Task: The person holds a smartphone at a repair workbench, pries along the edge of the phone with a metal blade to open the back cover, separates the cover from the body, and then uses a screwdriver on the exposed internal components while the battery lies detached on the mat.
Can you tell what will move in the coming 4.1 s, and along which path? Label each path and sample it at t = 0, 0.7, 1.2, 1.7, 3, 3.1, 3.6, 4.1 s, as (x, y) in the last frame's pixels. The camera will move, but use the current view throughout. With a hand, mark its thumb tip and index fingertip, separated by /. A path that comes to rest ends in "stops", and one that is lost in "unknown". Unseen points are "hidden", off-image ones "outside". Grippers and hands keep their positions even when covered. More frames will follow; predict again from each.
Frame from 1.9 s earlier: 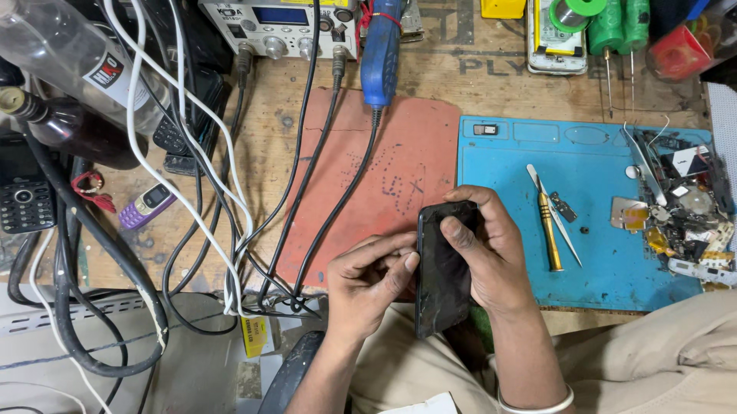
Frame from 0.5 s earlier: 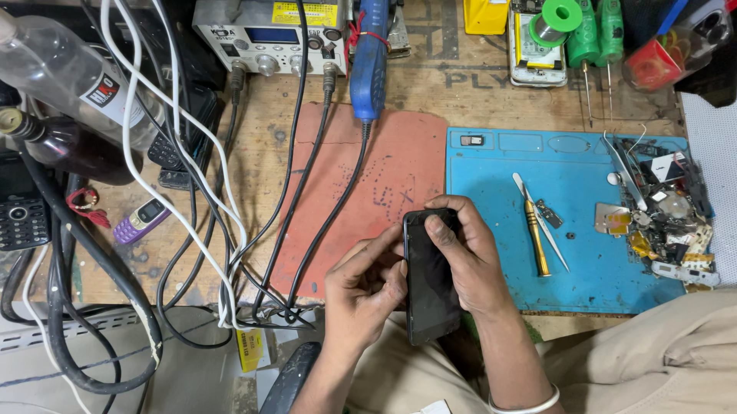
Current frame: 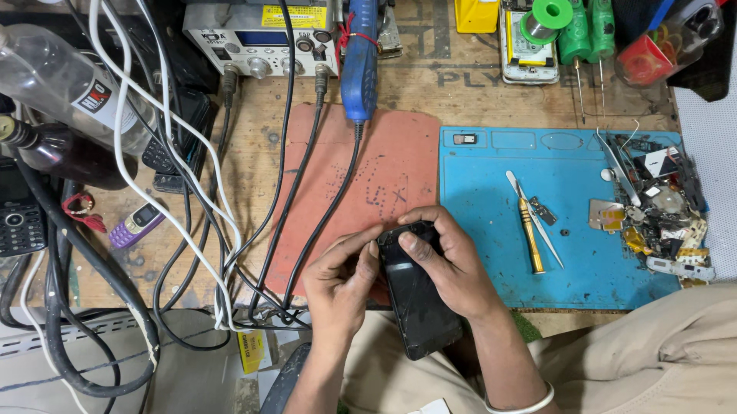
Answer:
black smartphone with cracked screen: (419, 292) (422, 305) (429, 306) (412, 226) (422, 249) (426, 255) (421, 287) (394, 316)
left hand: (376, 251)/(376, 227) (363, 272)/(374, 255) (367, 269)/(377, 240) (345, 242)/(340, 200) (346, 248)/(354, 232) (351, 258)/(359, 243) (372, 287)/(378, 249) (369, 293)/(376, 259)
right hand: (406, 238)/(404, 225) (397, 272)/(395, 222) (394, 285)/(387, 216) (437, 208)/(446, 182) (434, 227)/(450, 190) (437, 233)/(451, 192) (422, 267)/(434, 197) (393, 307)/(402, 204)

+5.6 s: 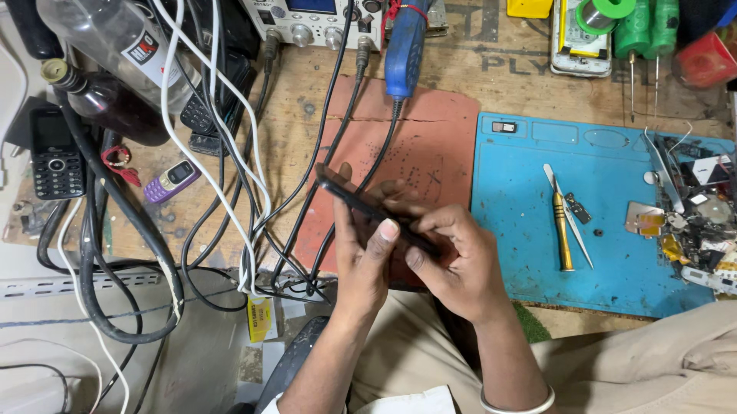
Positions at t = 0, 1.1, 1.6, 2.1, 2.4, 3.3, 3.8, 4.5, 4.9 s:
black smartphone with cracked screen: (378, 215) (368, 182) (374, 184) (391, 187) (397, 192) (430, 211) (458, 260) (451, 230) (449, 235)
left hand: (392, 225)/(349, 166) (399, 200)/(346, 149) (413, 210)/(345, 150) (427, 223)/(366, 146) (409, 220)/(369, 147) (444, 259)/(404, 164) (465, 303)/(458, 208) (477, 290)/(437, 180) (470, 285)/(431, 184)
right hand: (407, 247)/(418, 225) (422, 253)/(422, 216) (420, 264)/(429, 226) (427, 269)/(422, 224) (423, 263)/(428, 218) (473, 194)/(473, 159) (494, 213)/(484, 205) (504, 247)/(504, 205) (504, 248)/(507, 218)

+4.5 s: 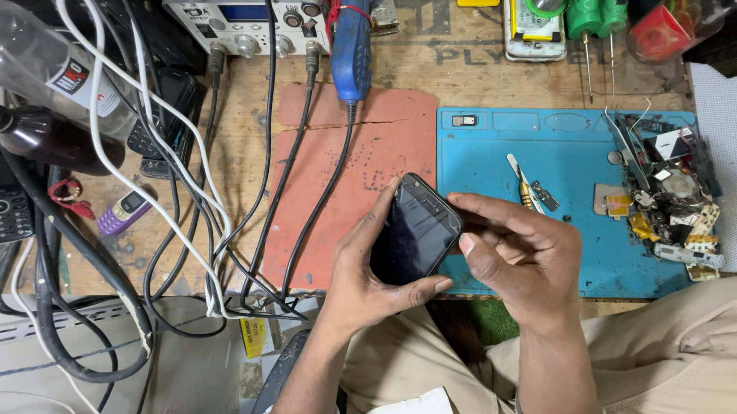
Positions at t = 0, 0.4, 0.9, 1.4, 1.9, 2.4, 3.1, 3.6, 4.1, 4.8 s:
black smartphone with cracked screen: (415, 230) (416, 234) (398, 230) (402, 227) (408, 234) (404, 236) (328, 219) (481, 200) (424, 251) (402, 231)
left hand: (445, 289)/(397, 180) (441, 284)/(391, 185) (421, 276)/(375, 180) (422, 275)/(377, 185) (422, 280)/(391, 186) (421, 288)/(392, 186) (329, 220)/(316, 179) (308, 213)/(332, 175) (390, 244)/(379, 194) (362, 221)/(363, 192)
right hand: (468, 242)/(467, 199) (472, 243)/(473, 211) (462, 247)/(450, 208) (452, 239)/(449, 205) (461, 242)/(452, 215) (461, 249)/(453, 206) (384, 268)/(385, 219) (514, 207)/(513, 183) (443, 210)/(424, 192) (376, 277)/(427, 176)

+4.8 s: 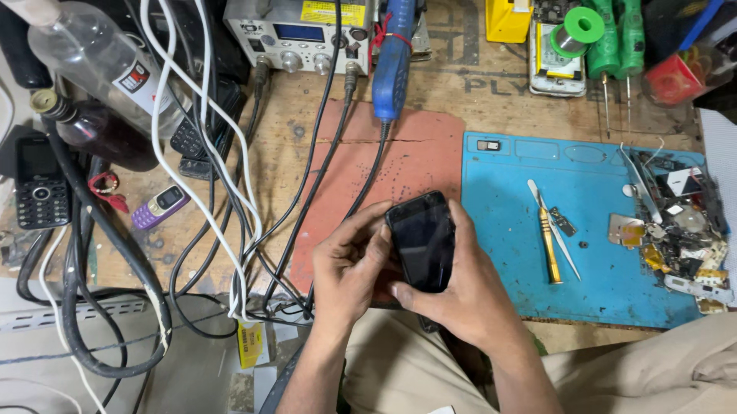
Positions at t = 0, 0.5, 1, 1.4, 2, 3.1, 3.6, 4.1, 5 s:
black smartphone with cracked screen: (424, 247) (419, 233) (413, 222) (416, 227) (399, 230) (370, 226) (387, 239) (398, 234) (427, 264)
left hand: (386, 235)/(387, 207) (371, 224)/(373, 207) (359, 218)/(366, 195) (356, 222)/(365, 208) (360, 228)/(386, 204) (384, 225)/(336, 166) (406, 249)/(353, 168) (426, 282)/(365, 175) (433, 300)/(418, 200)
right hand: (396, 290)/(450, 197) (398, 272)/(452, 186) (398, 259)/(444, 195) (407, 262)/(445, 201) (382, 278)/(420, 199) (414, 267)/(407, 243) (424, 255)/(431, 225) (429, 260)/(445, 202) (474, 287)/(480, 250)

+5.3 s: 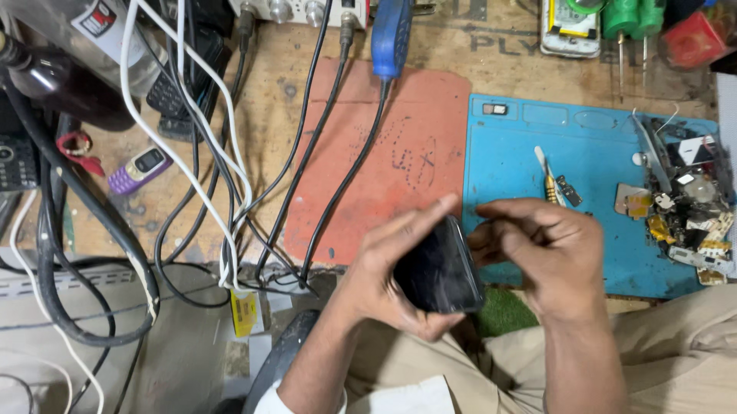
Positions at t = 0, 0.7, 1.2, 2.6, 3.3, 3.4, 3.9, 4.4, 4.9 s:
black smartphone with cracked screen: (439, 265) (392, 221) (385, 213) (383, 208) (374, 219) (374, 216) (373, 225) (372, 225) (371, 232)
flat metal pry blade: (548, 176) (548, 176) (563, 190) (590, 92) (456, 198) (454, 196) (560, 204) (494, 236) (470, 269)
gold precision screwdriver: (550, 191) (550, 191) (552, 211) (511, 185) stops
left hand: (457, 312)/(452, 195) (430, 263)/(368, 161) (411, 222)/(365, 161) (402, 215)/(364, 170) (365, 210)/(362, 161) (332, 208)/(351, 152) (290, 211)/(356, 159) (291, 211)/(353, 163) (301, 225)/(364, 185)
right hand: (490, 219)/(484, 200) (573, 216)/(590, 207) (562, 225)/(578, 210) (560, 112)/(574, 106) (446, 212)/(443, 193) (439, 210)/(439, 195) (520, 232)/(521, 217) (464, 243)/(471, 222) (419, 226)/(424, 205)

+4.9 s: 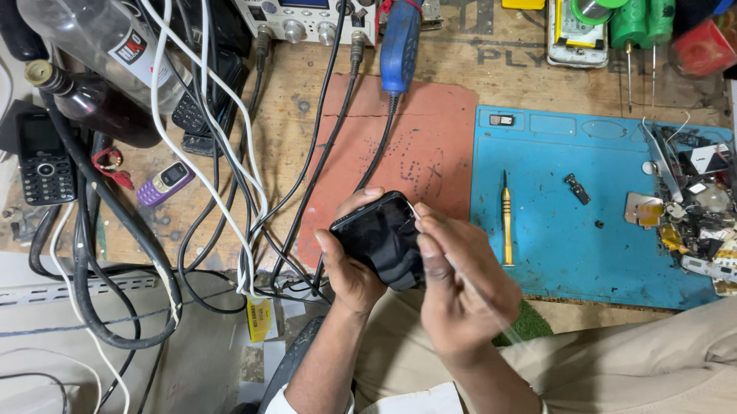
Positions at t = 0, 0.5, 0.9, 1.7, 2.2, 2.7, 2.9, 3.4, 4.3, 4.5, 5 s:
black smartphone with cracked screen: (381, 240) (386, 246) (384, 255) (375, 243) (383, 253) (390, 248) (386, 257) (400, 249) (380, 228) (386, 240) (414, 262)
flat metal pry blade: (468, 279) (509, 244) (516, 226) (462, 290) (508, 199) (514, 267) (531, 217) (552, 237) (558, 209) (447, 169) (435, 176)
left hand: (314, 234)/(374, 195) (310, 223)/(372, 194) (309, 226)/(375, 203) (308, 213)/(371, 185) (310, 217)/(375, 193) (317, 236)/(383, 200) (319, 248)/(388, 216) (338, 244)/(408, 194) (345, 207)/(375, 198) (353, 205)/(376, 197) (415, 241)/(411, 202)
right hand: (426, 235)/(430, 216) (445, 222)/(437, 202) (456, 219)/(436, 211) (414, 226)/(420, 205) (448, 202)/(431, 193) (447, 223)/(442, 209) (457, 223)/(445, 213) (465, 223)/(464, 205) (501, 202)/(489, 186) (452, 203)/(455, 193) (457, 247)/(458, 215)

